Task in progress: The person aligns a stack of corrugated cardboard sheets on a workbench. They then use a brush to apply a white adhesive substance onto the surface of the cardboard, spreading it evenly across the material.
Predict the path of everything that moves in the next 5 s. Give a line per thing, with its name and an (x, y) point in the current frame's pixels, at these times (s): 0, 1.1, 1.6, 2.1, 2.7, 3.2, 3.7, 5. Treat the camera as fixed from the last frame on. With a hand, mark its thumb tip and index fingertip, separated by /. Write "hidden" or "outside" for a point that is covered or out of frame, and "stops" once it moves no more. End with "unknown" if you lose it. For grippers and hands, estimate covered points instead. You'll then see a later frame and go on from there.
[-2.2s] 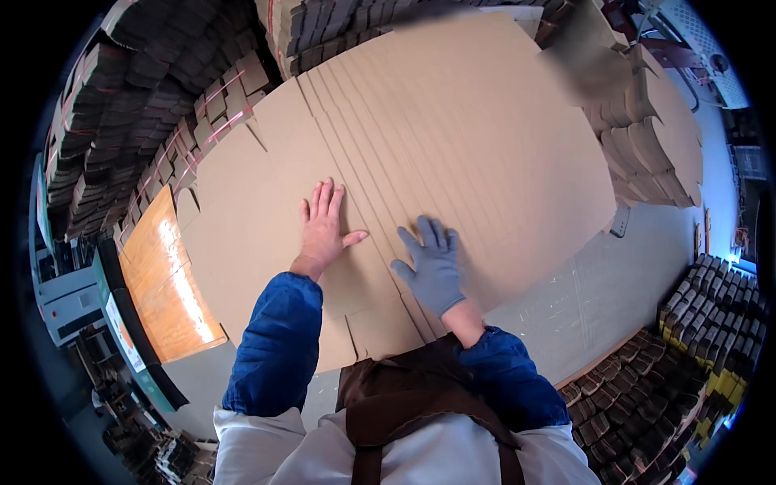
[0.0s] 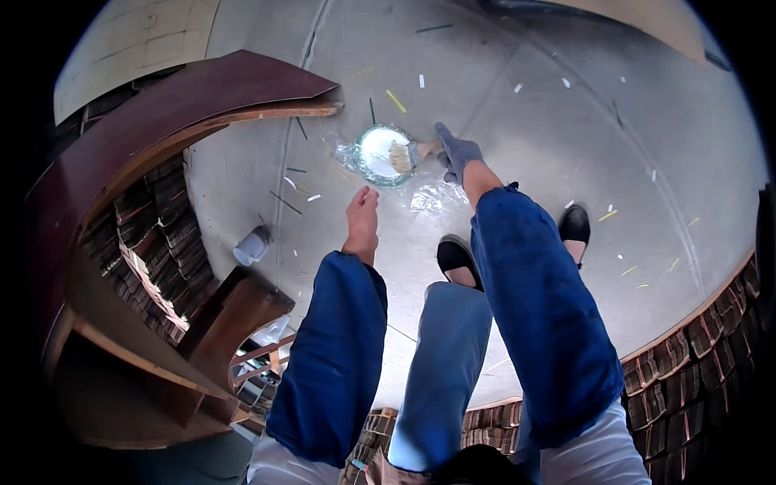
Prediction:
wooden-handled glue brush: (415, 153) (401, 146) (391, 147) (432, 124) (429, 130) (440, 182) hidden hidden
left hand: (372, 189)/(370, 186) (385, 194)/(391, 190) (390, 207)/(396, 204) (398, 178)/(402, 177) (386, 189)/(397, 188) (360, 191)/(385, 168) outside (94, 366)/(77, 337)
right hand: (434, 125)/(436, 150) (398, 169)/(396, 161) (378, 157)/(386, 152) (453, 120)/(444, 118) (457, 115)/(446, 124) (467, 147)/(454, 164) unknown

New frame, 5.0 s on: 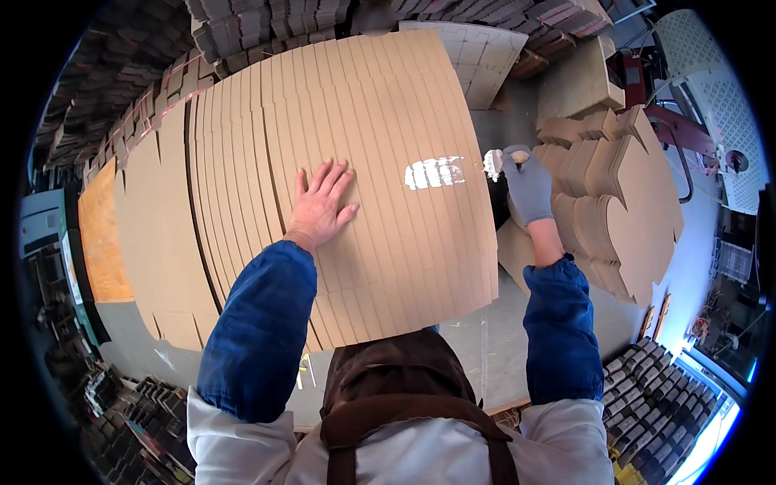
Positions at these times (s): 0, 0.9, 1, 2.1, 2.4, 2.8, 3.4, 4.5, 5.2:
wooden-handled glue brush: (504, 160) (413, 108) (416, 106) (472, 182) (485, 207) (494, 232) (497, 233) (454, 169) (477, 83)
right hand: (495, 153)/(496, 156) (423, 99)/(428, 102) (416, 102)/(423, 105) (467, 205)/(466, 191) (478, 230)/(478, 217) (491, 259)/(493, 244) (508, 236)/(505, 233) (457, 182)/(454, 169) (473, 79)/(474, 82)

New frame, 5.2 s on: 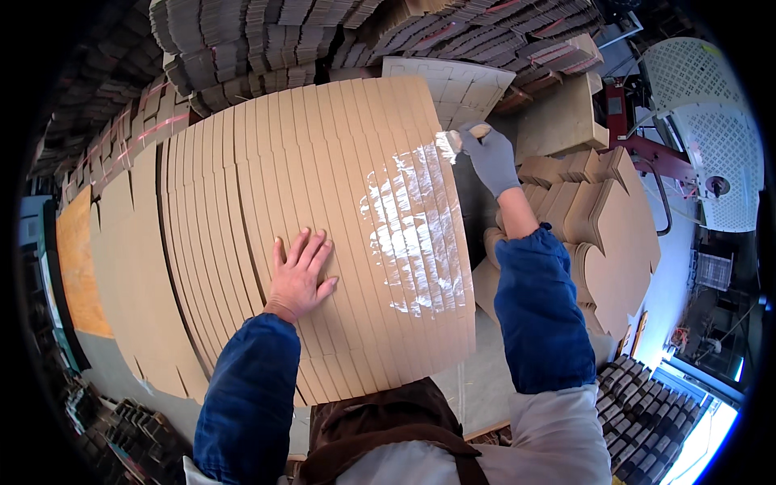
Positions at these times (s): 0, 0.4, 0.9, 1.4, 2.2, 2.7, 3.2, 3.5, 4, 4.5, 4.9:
wooden-handled glue brush: (462, 138) (448, 133) (449, 133) (409, 136) (405, 222) (411, 243) (478, 245) (476, 274) (483, 302) (495, 315) (500, 309)
left hand: (332, 280)/(326, 244) (332, 280)/(326, 244) (332, 279)/(326, 243) (329, 281)/(323, 244) (330, 275)/(324, 237) (328, 273)/(323, 236) (326, 273)/(322, 235) (326, 270)/(323, 233) stops
right hand: (459, 134)/(459, 137) (448, 125)/(456, 130) (454, 127)/(462, 132) (404, 136)/(406, 137) (404, 230)/(406, 222) (411, 253)/(409, 241) (479, 253)/(478, 244) (484, 279)/(485, 271) (486, 310)/(487, 302) (498, 332)/(490, 321) (501, 328)/(495, 316)

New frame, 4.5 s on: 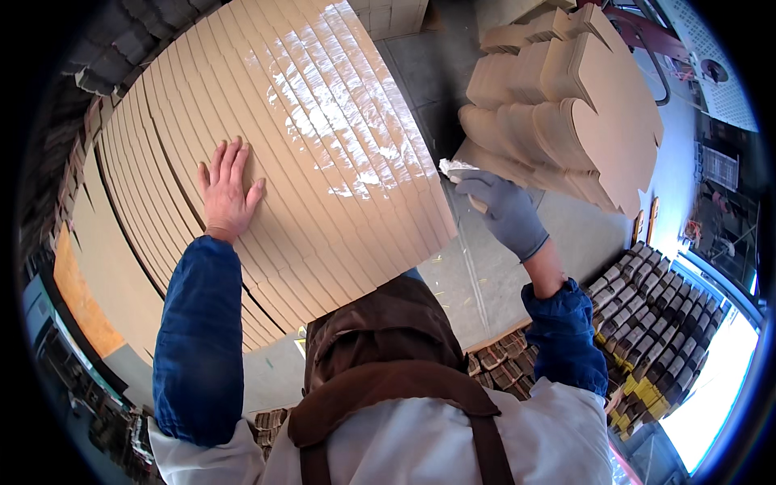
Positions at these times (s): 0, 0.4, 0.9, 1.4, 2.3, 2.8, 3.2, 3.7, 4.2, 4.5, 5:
wooden-handled glue brush: (463, 181) (468, 173) (426, 96) (398, 46) (354, 1) outside (297, 27) (319, 6) (303, 20) (290, 30) (367, 92)
left hand: (258, 180)/(244, 146) (258, 180)/(244, 145) (262, 187)/(247, 149) (267, 192)/(251, 153) (271, 192)/(254, 156) (271, 192)/(254, 156) (272, 189)/(257, 155) (273, 189)/(256, 154) (273, 185)/(257, 149) (278, 184)/(263, 147) (272, 178)/(256, 143)
right hand: (472, 202)/(458, 189) (476, 196)/(463, 182) (435, 110)/(426, 98) (397, 50)/(397, 46) outside outside (309, 26)/(306, 21) (318, 9)/(319, 5) (300, 23)/(304, 21) (291, 32)/(301, 27) (356, 113)/(352, 98)

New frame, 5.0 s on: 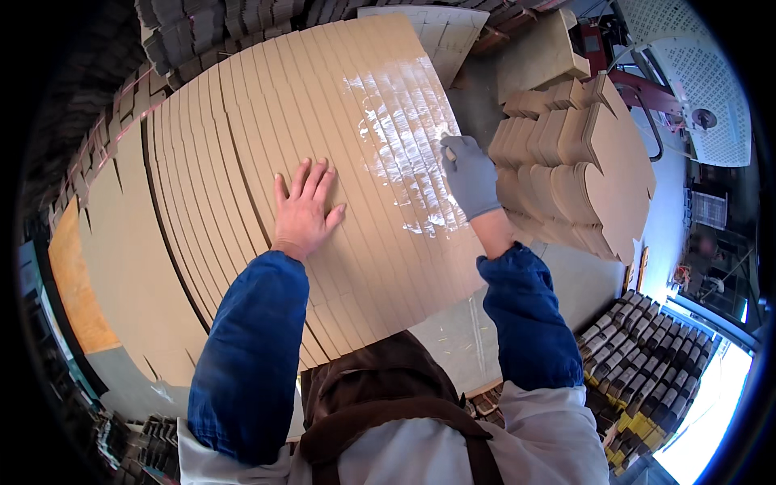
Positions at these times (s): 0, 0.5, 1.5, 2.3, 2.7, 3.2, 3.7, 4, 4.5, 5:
wooden-handled glue brush: (446, 145) (415, 213) (481, 241) (435, 230) (501, 204) (479, 216) (446, 238) (338, 241) (434, 144) (355, 118)
right hand: (433, 162)/(432, 148) (423, 241)/(413, 223) (468, 259)/(468, 250) (444, 247)/(439, 234) (500, 210)/(500, 201) (474, 216)/(472, 210) (437, 243)/(440, 230) (353, 270)/(342, 256) (420, 161)/(416, 146) (391, 118)/(389, 105)

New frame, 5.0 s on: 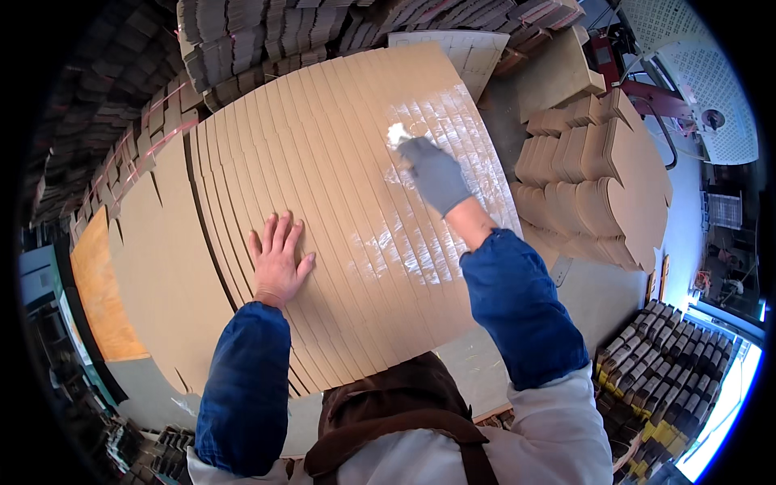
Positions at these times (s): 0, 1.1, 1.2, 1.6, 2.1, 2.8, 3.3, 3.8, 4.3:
wooden-handled glue brush: (403, 143) (471, 99) (452, 91) (483, 93) (405, 233) (509, 207) (516, 206) (519, 233) (524, 223)
right hand: (436, 143)/(434, 131) (472, 104)/(471, 98) (460, 93)/(460, 88) (480, 95)/(482, 93) (416, 244)/(406, 233) (500, 220)/(499, 209) (504, 218)/(505, 212) (516, 242)/(518, 235) (519, 235)/(520, 229)

